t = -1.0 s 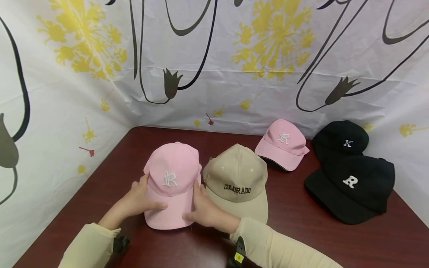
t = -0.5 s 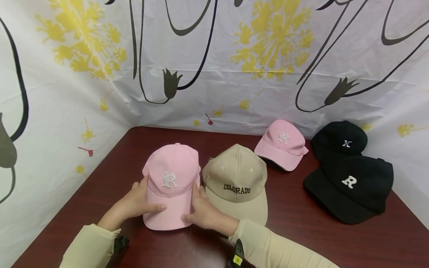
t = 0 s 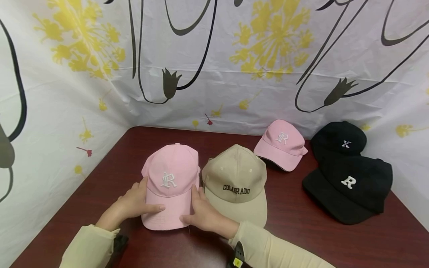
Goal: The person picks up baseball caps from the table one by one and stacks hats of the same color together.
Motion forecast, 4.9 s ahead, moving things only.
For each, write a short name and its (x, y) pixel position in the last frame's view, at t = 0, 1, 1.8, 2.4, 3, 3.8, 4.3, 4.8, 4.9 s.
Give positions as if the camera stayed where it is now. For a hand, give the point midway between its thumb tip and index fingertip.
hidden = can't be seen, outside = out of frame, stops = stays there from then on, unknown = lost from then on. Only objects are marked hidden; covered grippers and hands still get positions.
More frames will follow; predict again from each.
pink cap with white R: (170, 186) (176, 178) stops
left hand: (159, 192) (190, 169) (227, 154) (258, 142) (284, 140) (289, 147) (285, 144) unknown
right hand: (192, 200) (205, 191) (252, 165) (280, 151) (294, 148) (304, 147) (300, 151) (295, 157) (294, 156)

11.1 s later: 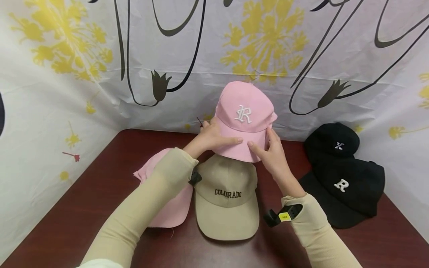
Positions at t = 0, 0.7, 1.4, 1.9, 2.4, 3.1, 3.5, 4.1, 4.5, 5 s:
pink cap with white R: (244, 121) (236, 124) (227, 126) (219, 128) (212, 131) (203, 133) (193, 134) (187, 137) (181, 140) (174, 145)
left hand: (232, 128) (226, 130) (218, 133) (210, 136) (204, 139) (194, 142) (183, 144) (178, 146) (172, 149) (164, 152)
right hand: (261, 133) (253, 136) (247, 139) (240, 141) (234, 144) (226, 145) (215, 146) (210, 149) (203, 152) (196, 156)

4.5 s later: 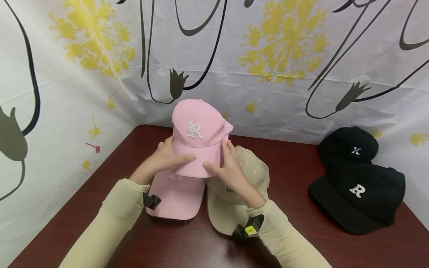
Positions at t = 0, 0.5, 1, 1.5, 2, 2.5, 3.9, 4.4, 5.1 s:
pink cap with white R: (198, 138) (191, 142) (186, 145) (181, 150) (180, 156) (179, 162) (179, 167) stops
left hand: (188, 145) (181, 149) (175, 152) (172, 158) (172, 163) (172, 167) (170, 173) (169, 173) (174, 167)
right hand: (219, 150) (212, 154) (206, 158) (201, 164) (200, 170) unknown

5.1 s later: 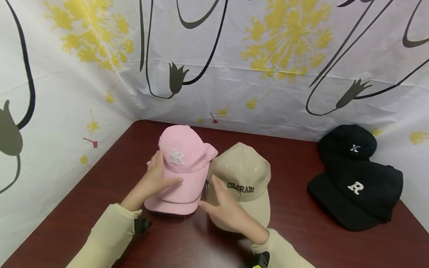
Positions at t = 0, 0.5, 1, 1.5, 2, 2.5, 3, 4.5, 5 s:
left hand: (174, 164) (188, 159) (207, 157) (227, 162) (246, 164) (270, 165) (298, 168) (329, 185) (329, 195)
right hand: (210, 187) (224, 190) (237, 194) (255, 194) (277, 192) (295, 193) (312, 196) unknown

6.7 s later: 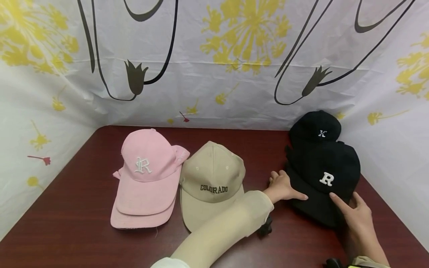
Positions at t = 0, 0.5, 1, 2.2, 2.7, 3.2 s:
black cap with white R: (324, 184) (318, 184) (309, 184) (288, 191) stops
left hand: (300, 188) (296, 183) (288, 187) (269, 200) (269, 202) (273, 212)

